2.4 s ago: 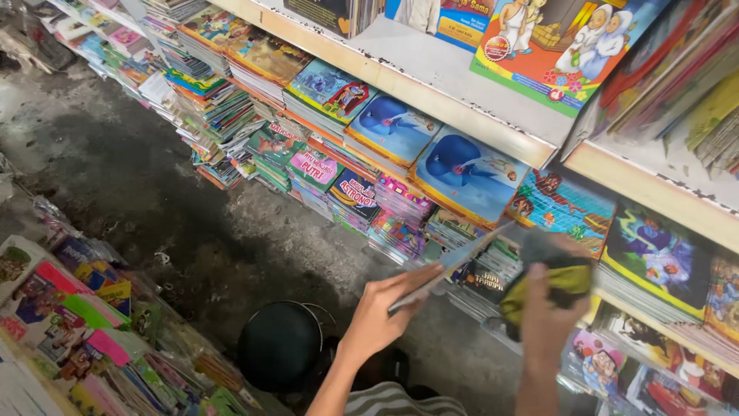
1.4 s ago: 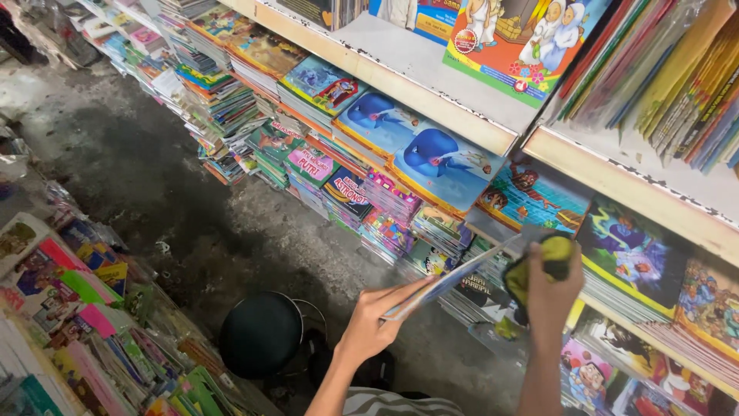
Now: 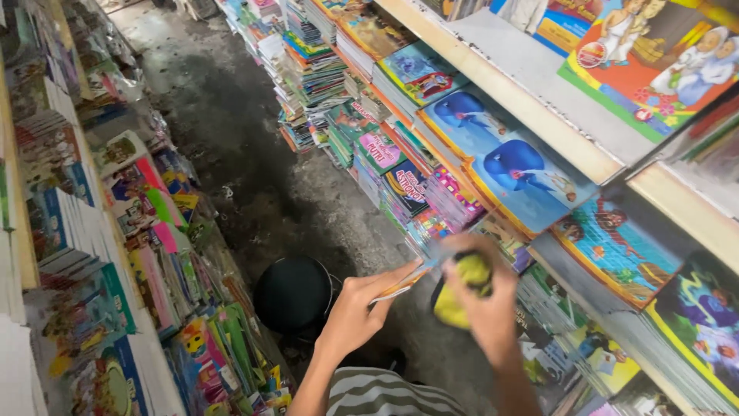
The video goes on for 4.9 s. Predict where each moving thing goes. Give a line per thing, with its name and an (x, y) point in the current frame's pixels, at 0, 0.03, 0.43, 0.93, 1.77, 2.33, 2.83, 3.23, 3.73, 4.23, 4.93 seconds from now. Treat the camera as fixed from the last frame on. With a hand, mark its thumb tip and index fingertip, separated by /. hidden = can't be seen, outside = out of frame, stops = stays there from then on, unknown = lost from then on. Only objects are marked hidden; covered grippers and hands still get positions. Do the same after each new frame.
blue whale picture book with orange border: (413, 275) (418, 267) (392, 247) (338, 190) (306, 170) (275, 180) (280, 179) (291, 140) (315, 174) (381, 212) (443, 243)
yellow and grey cleaning cloth: (462, 289) (470, 270) (414, 276) (436, 192) (349, 184) (344, 141) (380, 184) (354, 175) (318, 181) (393, 201) (449, 241)
left hand: (386, 293)/(416, 267) (381, 292)/(413, 263) (354, 283)/(379, 254) (283, 226)/(295, 217) (283, 208)/(294, 183) (239, 204)/(254, 195) (203, 175)/(212, 169) (253, 172)/(259, 153) (280, 211)/(318, 179) (350, 243)/(394, 233) (434, 281)/(437, 243)
right hand: (452, 259)/(454, 246) (458, 249)/(462, 235) (399, 255)/(394, 245) (436, 164)/(429, 165) (334, 166)/(337, 152) (339, 122)/(344, 99) (359, 199)/(369, 181) (333, 175)/(339, 147) (313, 186)/(320, 147) (384, 201)/(383, 172) (441, 244)/(445, 216)

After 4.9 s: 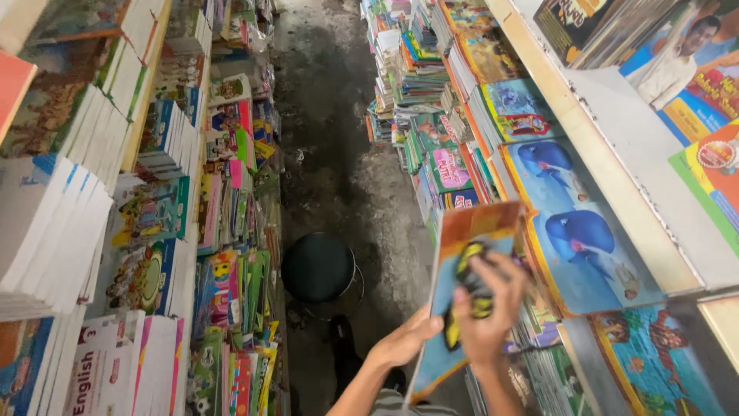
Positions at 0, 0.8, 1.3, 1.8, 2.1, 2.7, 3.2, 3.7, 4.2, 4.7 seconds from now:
blue whale picture book with orange border: (464, 289) (431, 257) (430, 241) (446, 202) (415, 151) (420, 144) (369, 125) (378, 131) (388, 146) (432, 172)
yellow and grey cleaning cloth: (470, 289) (474, 313) (472, 284) (455, 194) (399, 169) (461, 212) (366, 159) (371, 130) (382, 168) (397, 177)
left hand: (439, 321)/(459, 286) (372, 277)/(406, 264) (387, 240)/(418, 241) (399, 228)/(411, 232) (357, 175)/(385, 187) (346, 125)/(362, 114) (331, 136)/(369, 134) (323, 124)/(372, 133) (331, 139)/(378, 148) (374, 164)/(423, 181)
right hand: (461, 288)/(476, 263) (467, 297)/(475, 284) (471, 264)/(480, 248) (447, 185)/(464, 171) (392, 171)/(395, 146) (445, 187)/(475, 177) (352, 162)/(380, 128) (358, 144)/(364, 119) (374, 170)/(385, 157) (376, 203)/(394, 178)

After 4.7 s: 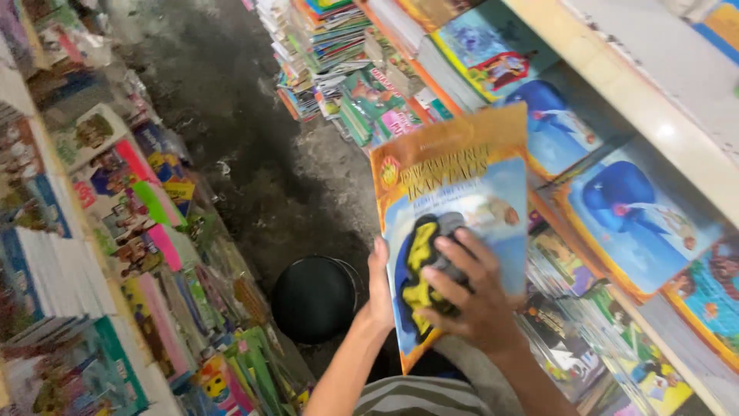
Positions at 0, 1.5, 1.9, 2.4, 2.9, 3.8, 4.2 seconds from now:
blue whale picture book with orange border: (453, 220) outside (669, 409) (565, 313) (556, 320) (606, 395) outside
yellow and grey cleaning cloth: (430, 266) outside outside outside (607, 406) outside outside
left hand: (378, 238)/(443, 230) outside (607, 391)/(692, 399) (495, 288)/(502, 290) (499, 305)/(524, 294) (562, 359)/(635, 380) (598, 390)/outside
right hand: (420, 310)/(429, 273) outside outside outside (597, 390)/(640, 404) outside outside

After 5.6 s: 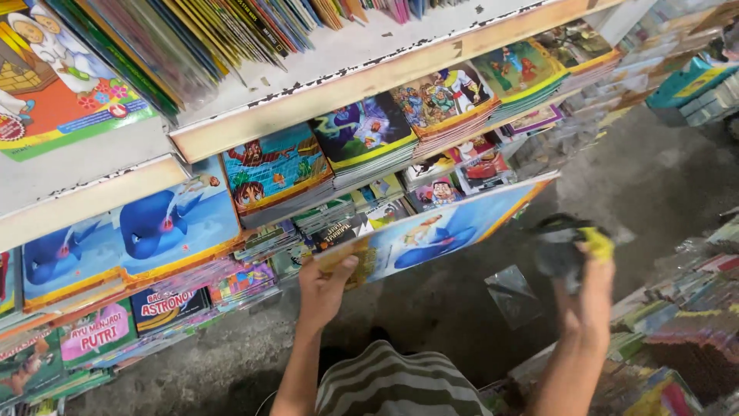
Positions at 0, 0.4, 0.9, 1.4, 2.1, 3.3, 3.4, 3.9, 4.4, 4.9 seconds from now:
blue whale picture book with orange border: (433, 233) (418, 231) (376, 302) (334, 322) (310, 290) (394, 279) (407, 276) (381, 284) (328, 280) (363, 284)
yellow and grey cleaning cloth: (569, 248) (484, 264) (455, 319) (385, 334) (397, 253) (466, 235) (477, 214) (452, 245) (443, 270) (441, 244)
left hand: (348, 259)/(357, 248) (342, 276)/(343, 275) (300, 339)/(306, 299) (306, 335)/(312, 319) (281, 316)/(289, 293) (342, 276)/(351, 269) (356, 282)/(356, 301) (323, 284)/(328, 272) (260, 292)/(258, 280) (298, 294)/(298, 281)
right hand: (571, 228)/(572, 219) (517, 252)/(513, 244) (442, 315)/(464, 294) (380, 334)/(412, 310) (397, 255)/(401, 232) (458, 237)/(469, 211) (464, 209)/(482, 191) (440, 248)/(450, 221) (437, 271)/(437, 256) (430, 249)/(435, 225)

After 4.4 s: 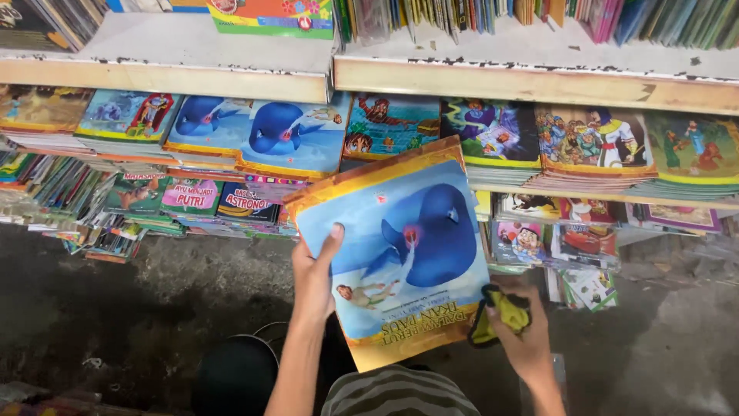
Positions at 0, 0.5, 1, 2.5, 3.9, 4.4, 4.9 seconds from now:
blue whale picture book with orange border: (395, 254) (421, 278) (393, 250) (312, 234) (308, 251) (328, 262) (350, 267)
yellow and grey cleaning cloth: (500, 314) (515, 290) (525, 301) (296, 302) (213, 318) (244, 315) (276, 318)
left hand: (338, 229)/(340, 220) (364, 250)/(368, 241) (269, 262)/(324, 224) (253, 243)/(299, 232) (237, 266)/(290, 257) (278, 275)/(305, 291) (296, 273)/(327, 292)
right hand: (492, 311)/(501, 298) (500, 287)/(519, 268) (507, 300)/(511, 278) (289, 326)/(280, 300) (185, 348)/(212, 310) (231, 329)/(244, 306) (264, 331)/(275, 308)

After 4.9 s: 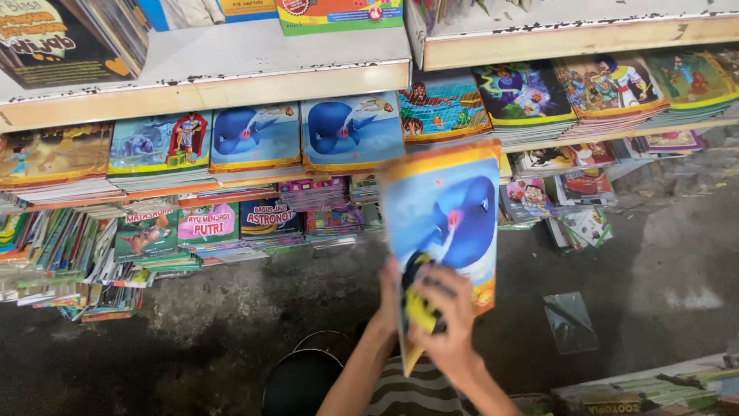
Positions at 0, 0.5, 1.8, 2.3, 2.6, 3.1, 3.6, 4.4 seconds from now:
blue whale picture book with orange border: (441, 243) (507, 222) (526, 198) (542, 193) (528, 202) (453, 211) (417, 212) (443, 276)
yellow and grey cleaning cloth: (423, 296) (508, 267) (577, 262) (573, 274) (591, 224) (527, 240) (459, 275) (489, 229)
left hand: (388, 262)/(425, 271) (466, 255)/(488, 248) (482, 224)/(510, 199) (487, 232)/(535, 237) (475, 234)/(516, 222) (399, 241)/(443, 228) (359, 248)/(415, 231) (398, 283)/(422, 252)
right hand: (412, 312)/(421, 286) (503, 277)/(504, 255) (573, 282)/(573, 251) (581, 304)/(563, 269) (583, 229)/(590, 208) (510, 248)/(531, 225) (447, 290)/(459, 262) (482, 234)/(491, 212)

